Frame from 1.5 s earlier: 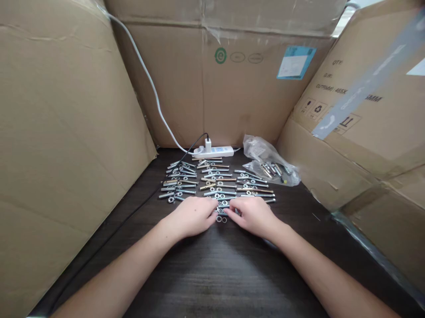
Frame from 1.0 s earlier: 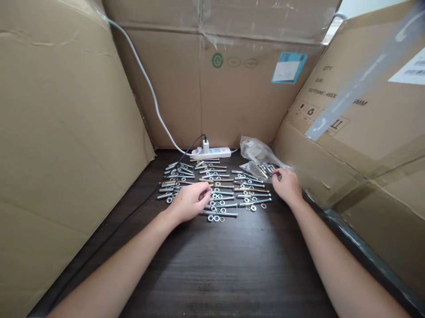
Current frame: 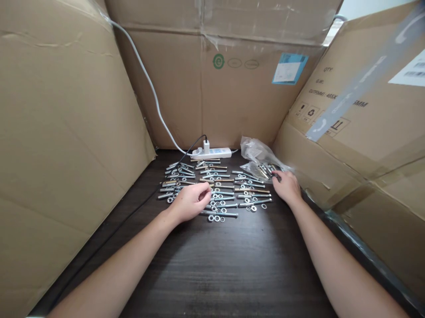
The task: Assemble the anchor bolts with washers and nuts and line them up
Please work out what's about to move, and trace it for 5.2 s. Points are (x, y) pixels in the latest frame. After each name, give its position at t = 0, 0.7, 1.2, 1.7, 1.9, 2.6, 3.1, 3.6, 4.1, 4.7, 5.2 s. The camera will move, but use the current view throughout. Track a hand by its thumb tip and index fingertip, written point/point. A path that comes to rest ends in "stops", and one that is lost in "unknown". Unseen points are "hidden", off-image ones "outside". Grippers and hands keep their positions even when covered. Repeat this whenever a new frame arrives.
silver anchor bolt: hidden hidden hidden (281, 172) (281, 166) (225, 193) (226, 199) (228, 201) (230, 204) (230, 202) (231, 200)
silver hex nut: hidden hidden hidden hidden hidden (217, 193) (219, 197) (221, 201) (222, 200) stops
left hand: (209, 194)/(207, 200) (210, 195)/(207, 200) (210, 195)/(207, 201) (210, 196)/(208, 202) (210, 197)/(208, 202) (216, 199)/(221, 194) (223, 205)/(224, 199) (222, 204)/(221, 206) (224, 199)/(218, 213) (219, 199)/(224, 199) (222, 197)/(220, 208)
right hand: (275, 178)/(272, 172) (279, 178)/(274, 178) (287, 179)/(280, 176) (282, 175)/(281, 174) (284, 170)/(284, 167) (234, 198)/(230, 194) (227, 204)/(230, 208) (225, 207)/(226, 203) (225, 209)/(223, 203) (226, 207)/(225, 200) (226, 206)/(225, 200)

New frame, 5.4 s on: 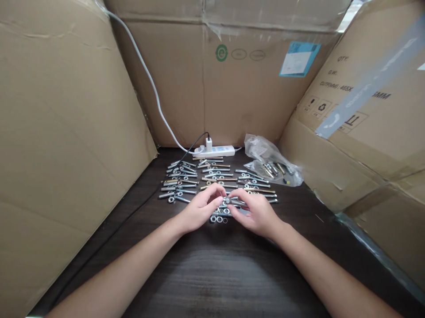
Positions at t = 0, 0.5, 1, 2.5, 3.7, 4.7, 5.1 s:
left hand: (225, 199)/(227, 200) (224, 198)/(226, 204) (225, 199)/(229, 199) (225, 199)/(228, 199) (225, 201)/(227, 205) (225, 202)/(230, 203) (226, 203)/(226, 211)

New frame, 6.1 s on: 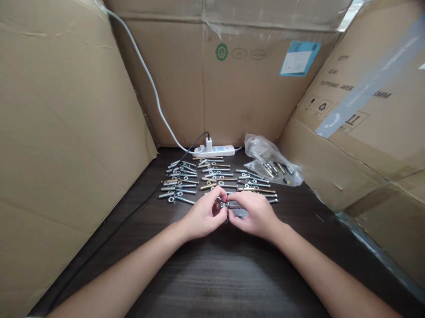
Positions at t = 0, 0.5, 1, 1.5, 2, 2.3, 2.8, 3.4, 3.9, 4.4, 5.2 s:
left hand: (226, 210)/(226, 206) (229, 206)/(224, 199) (227, 208)/(225, 200) (227, 202)/(225, 202) (229, 199)/(226, 210) (228, 197)/(224, 212) (228, 201)/(228, 201) (228, 201)/(225, 216) (228, 202)/(224, 217) (228, 203)/(230, 202) (228, 203)/(230, 204)

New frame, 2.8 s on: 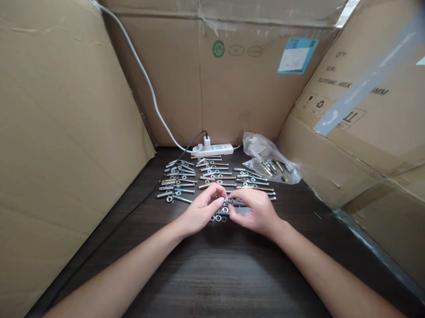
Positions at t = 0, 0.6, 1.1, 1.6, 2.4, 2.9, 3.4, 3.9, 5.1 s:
left hand: (226, 200)/(226, 200) (226, 200)/(223, 215) (226, 201)/(222, 216) (226, 202)/(228, 201) (226, 201)/(228, 203) (228, 201)/(225, 211) (226, 202)/(228, 201) (227, 201)/(224, 211) (226, 202)/(224, 214)

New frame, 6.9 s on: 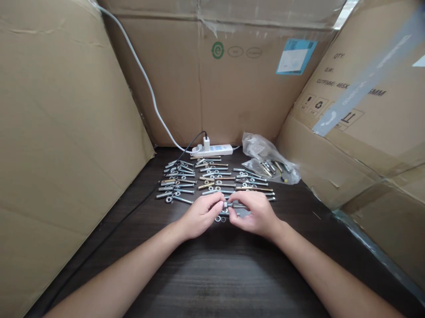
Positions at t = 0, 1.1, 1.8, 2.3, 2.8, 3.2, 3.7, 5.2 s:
silver hex nut: (225, 205) (225, 204) (225, 203) (213, 206) (213, 206) (213, 208) stops
left hand: (225, 203)/(224, 212) (223, 203)/(228, 204) (223, 204)/(229, 202) (222, 206)/(229, 205) (221, 203)/(227, 204) (224, 209)/(226, 206) (223, 197)/(222, 202) (225, 199)/(222, 205)

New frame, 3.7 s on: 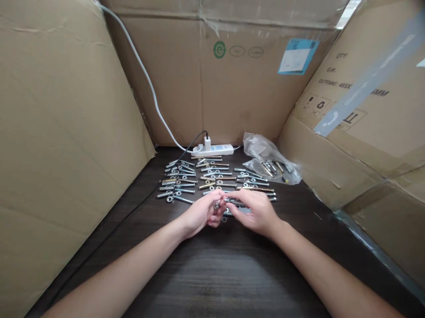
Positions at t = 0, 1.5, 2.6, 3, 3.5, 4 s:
right hand: (230, 206)/(224, 198) (226, 208)/(221, 202) (233, 208)/(231, 207) (230, 205)/(225, 204) (229, 207)/(223, 200) (234, 204)/(232, 199)

